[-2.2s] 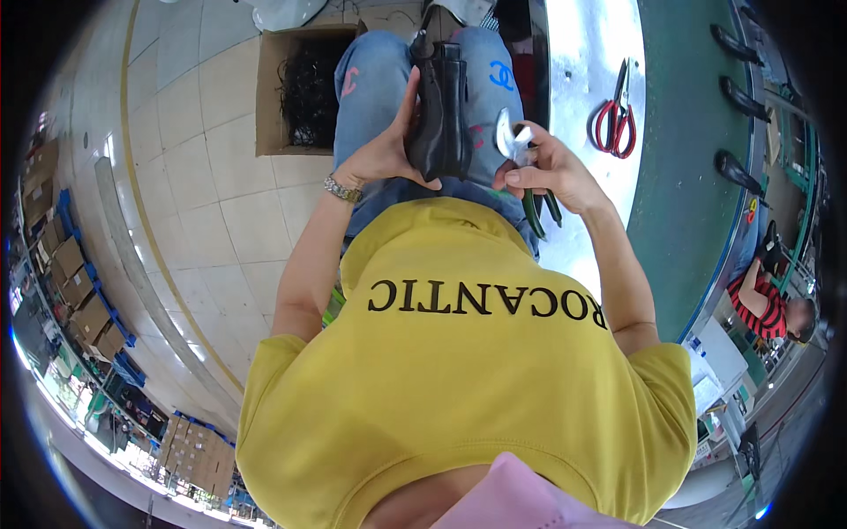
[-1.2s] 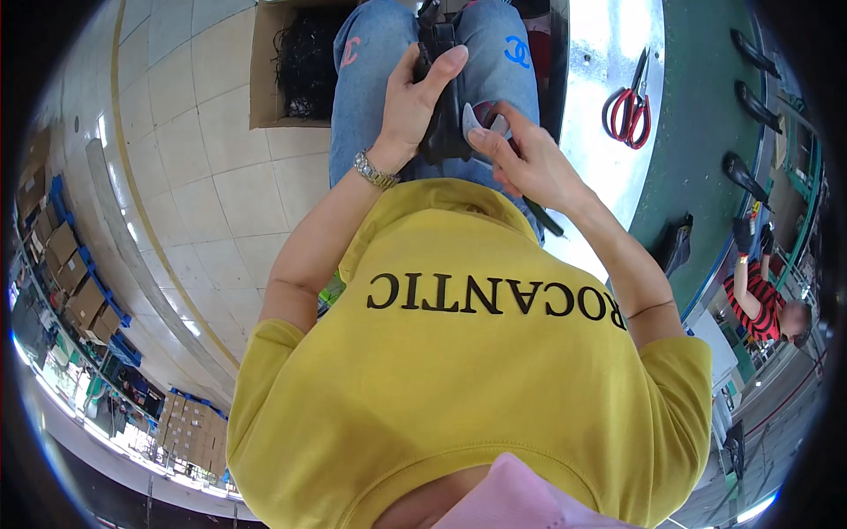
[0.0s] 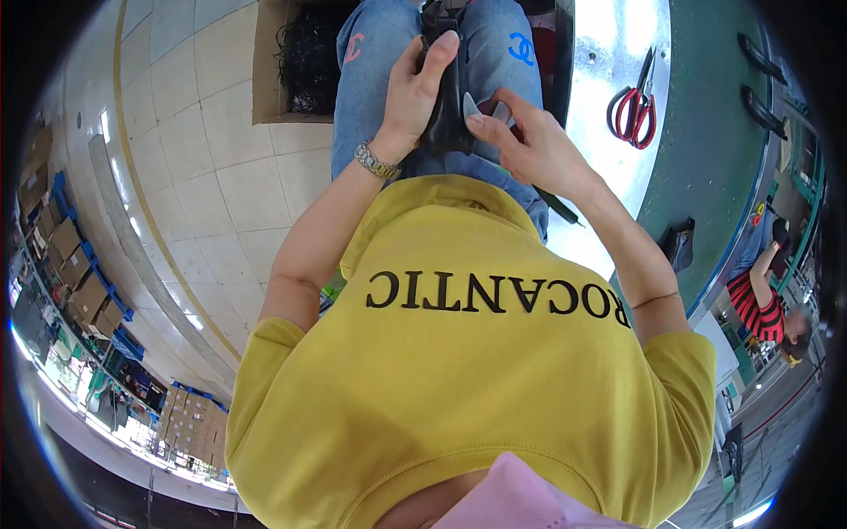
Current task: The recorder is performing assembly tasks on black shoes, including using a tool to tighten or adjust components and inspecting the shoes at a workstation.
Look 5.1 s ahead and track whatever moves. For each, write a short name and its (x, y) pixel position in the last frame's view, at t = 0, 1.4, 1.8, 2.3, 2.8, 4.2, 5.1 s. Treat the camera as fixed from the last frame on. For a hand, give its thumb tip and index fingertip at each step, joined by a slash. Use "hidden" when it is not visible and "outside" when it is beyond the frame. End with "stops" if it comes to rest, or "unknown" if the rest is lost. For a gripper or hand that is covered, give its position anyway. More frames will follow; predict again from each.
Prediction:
black ankle boot: (446, 90) (639, 89) (695, 192) stops
black ankle boot: hidden hidden hidden hidden (716, 0) (443, 64) (448, 63)
green-handled pliers: (510, 152) (610, 137) (610, 137) (610, 137) (610, 137) (586, 129) (503, 30)
left hand: (449, 41)/(454, 56) outside (384, 33)/(355, 12) (316, 48)/(296, 49) outside (454, 22)/(443, 27) outside
right hand: (470, 124)/(491, 116) (648, 125)/(684, 120) (692, 118)/(694, 118) unknown

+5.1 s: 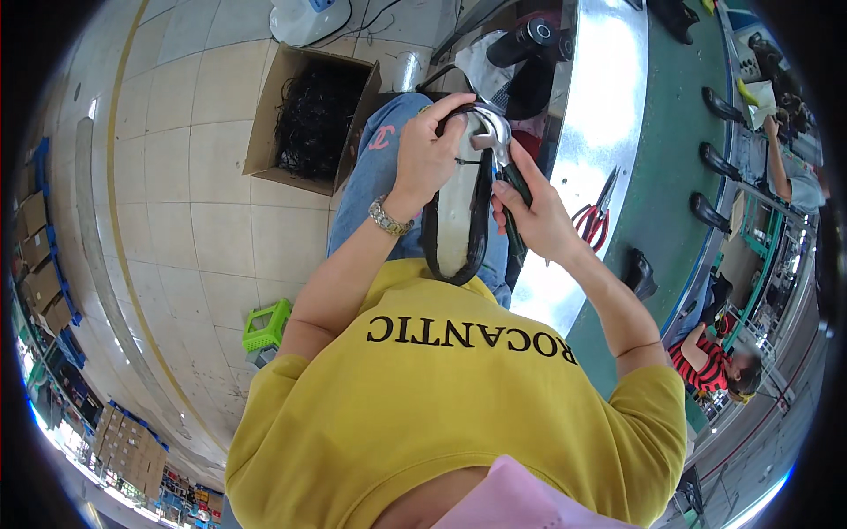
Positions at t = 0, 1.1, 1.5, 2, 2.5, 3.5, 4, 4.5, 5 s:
black ankle boot: (458, 196) (456, 190) (453, 195) (545, 355) (545, 355) (471, 203) (519, 242) (464, 192) (521, 117)
green-handled pliers: (504, 169) (503, 125) (507, 112) (586, 175) (569, 190) (569, 190) (569, 190) (572, 183) (590, 195)
red-handled scissors: (594, 217) (594, 217) (594, 217) (594, 217) (593, 217) (525, 285) (600, 216) (607, 221) (607, 221)
thin black strap: (467, 161) (467, 161) (467, 161) (467, 161) (467, 161) (465, 149) (274, 277) hidden hidden
left hand: (460, 118)/(471, 102) (452, 112)/(458, 93) (450, 113)/(459, 91) (580, 465)/(601, 460) (630, 519)/outside (462, 158)/(464, 137) (366, 212)/(350, 192) (477, 196)/(497, 162) (544, 107)/(527, 89)
right hand: (496, 188)/(504, 143) (512, 152)/(501, 95) (500, 142)/(520, 77) (569, 181)/(602, 165) (587, 224)/(596, 222) (510, 252)/(499, 271) (592, 220)/(606, 220) (571, 180)/(586, 172) (583, 206)/(589, 168)

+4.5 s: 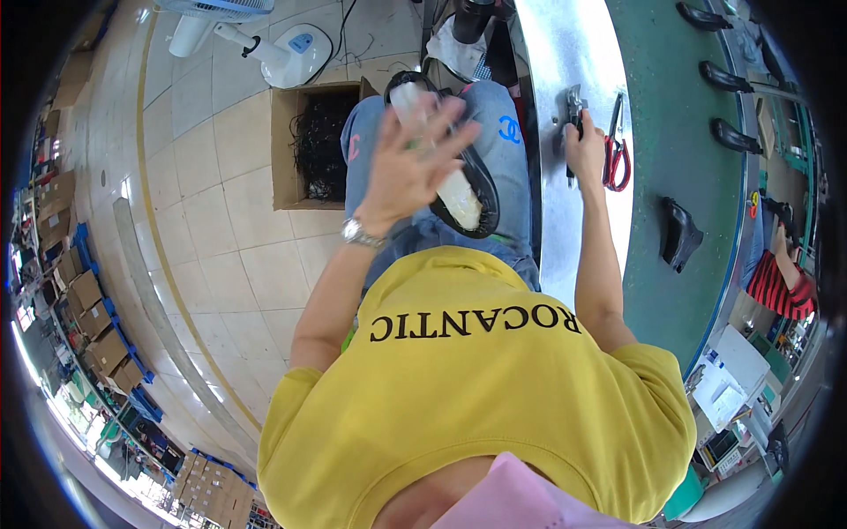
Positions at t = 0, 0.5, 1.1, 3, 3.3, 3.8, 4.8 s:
black ankle boot: (447, 161) (486, 76) (483, 94) (481, 90) (477, 90) (472, 89) (421, 162)
green-handled pliers: (573, 127) (573, 121) (538, 109) (499, 71) (489, 67) (458, 76) (438, 159)
left hand: (453, 158)/(456, 118) (493, 54)/(474, 46) (489, 122)/(489, 69) (472, 111)/(466, 77) (470, 115)/(463, 79) (451, 127)/(412, 56) (382, 165)/(382, 176)
right hand: (571, 125)/(585, 113) (570, 134)/(567, 97) (538, 132)/(536, 90) (503, 98)/(493, 42) (496, 102)/(488, 45) (477, 110)/(469, 54) (465, 185)/(437, 144)

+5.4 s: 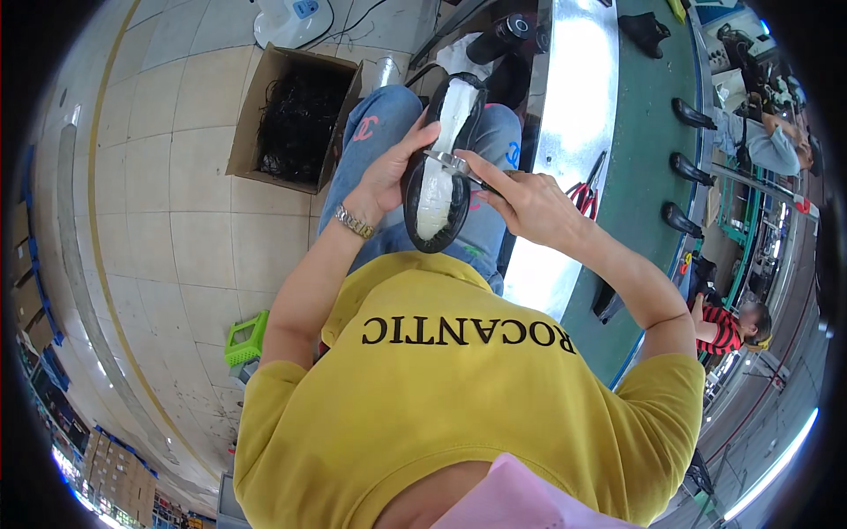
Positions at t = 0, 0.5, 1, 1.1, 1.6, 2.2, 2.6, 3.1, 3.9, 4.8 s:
black ankle boot: (443, 164) (437, 161) (439, 159) (437, 160) (439, 156) (447, 150) (446, 156) (451, 156) (453, 178) (462, 172)
green-handled pliers: (471, 175) (461, 93) (460, 122) (449, 120) (443, 132) (421, 197) (450, 156) (502, 95) (484, 240) (539, 212)
left hand: (434, 128)/(447, 116) (447, 132)/(443, 105) (451, 146)/(447, 116) (449, 150)/(445, 119) (430, 151)/(421, 127) (439, 214)/(441, 192) (448, 209)/(445, 184) (468, 150)/(457, 116) (464, 165)/(444, 133) (471, 202)/(447, 126)
right hand: (486, 200)/(464, 154) (487, 112)/(450, 65) (472, 137)/(440, 95) (470, 143)/(437, 99) (469, 156)/(433, 108) (472, 203)/(417, 169) (472, 178)/(441, 134) (517, 126)/(516, 77) (487, 219)/(474, 240) (531, 201)/(546, 181)

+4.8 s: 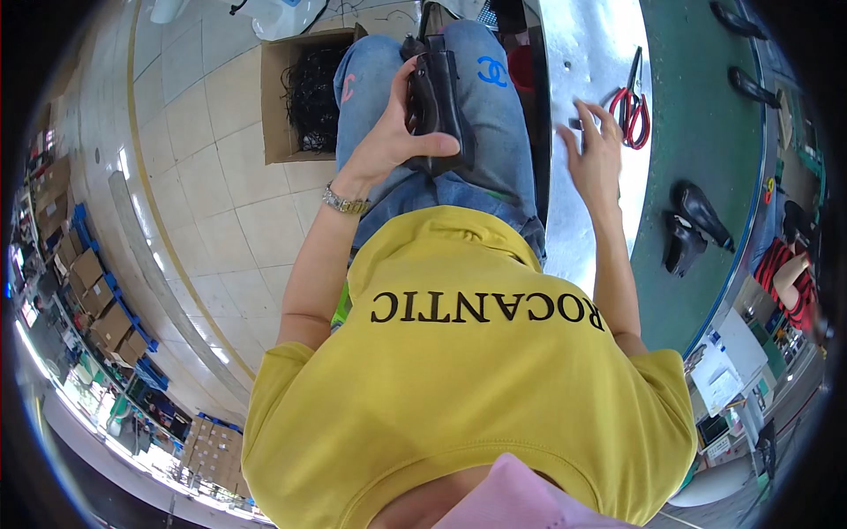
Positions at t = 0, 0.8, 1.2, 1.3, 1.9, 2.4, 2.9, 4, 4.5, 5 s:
black ankle boot: (437, 108) (444, 124) (453, 137) (452, 143) (609, 55) (720, 151) (698, 156) stops
black ankle boot: hidden hidden hidden hidden hidden hidden hidden (686, 0) (706, 7) (716, 44)
green-handled pliers: (582, 136) (596, 157) stops
left hand: (458, 141)/(425, 62) (468, 189)/(424, 121) (452, 182)/(420, 103) (456, 187)/(424, 103) (536, 88)/outside (388, 72)/(352, 45) (388, 65)/(362, 42) unknown
right hand: (560, 125)/(574, 97) (435, 83)/(436, 77) (505, 82)/(464, 68) (531, 95)/(504, 59) (585, 134)/(621, 79) (687, 134)/(709, 154) unknown

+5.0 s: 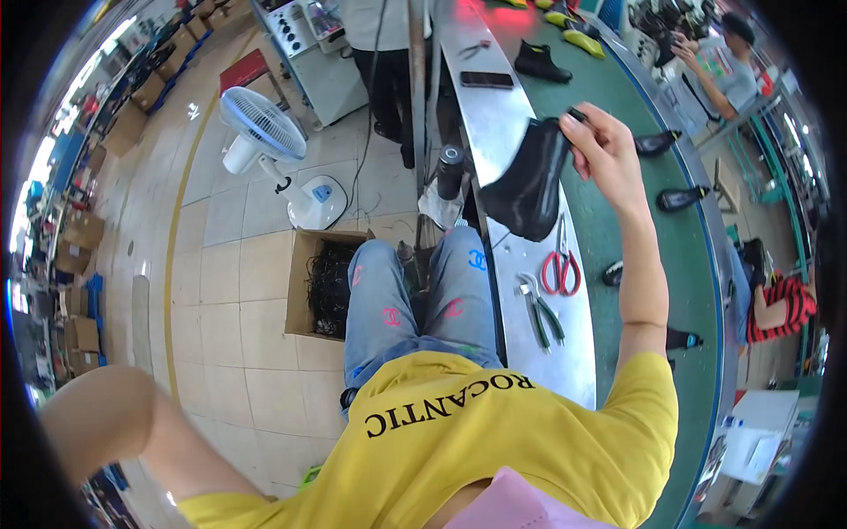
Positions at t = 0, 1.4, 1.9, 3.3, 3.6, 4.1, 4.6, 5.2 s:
black ankle boot: (528, 183) (401, 278) (410, 280) (414, 282) (411, 278) (407, 280) (407, 281) (415, 278)
green-handled pliers: (539, 309) (516, 296) (426, 249) (407, 219) (410, 220) (522, 228) stops
red-handled scissors: (560, 262) (560, 262) (560, 262) (560, 262) (560, 262) (560, 262) (518, 278) (435, 304)
right hand: (561, 119)/(564, 136) (510, 284)/(510, 281) (423, 247)/(433, 230) (427, 234)/(400, 199) (429, 235)/(411, 198) (527, 242)/(542, 224) (513, 293)/(511, 291) (438, 282)/(444, 311)

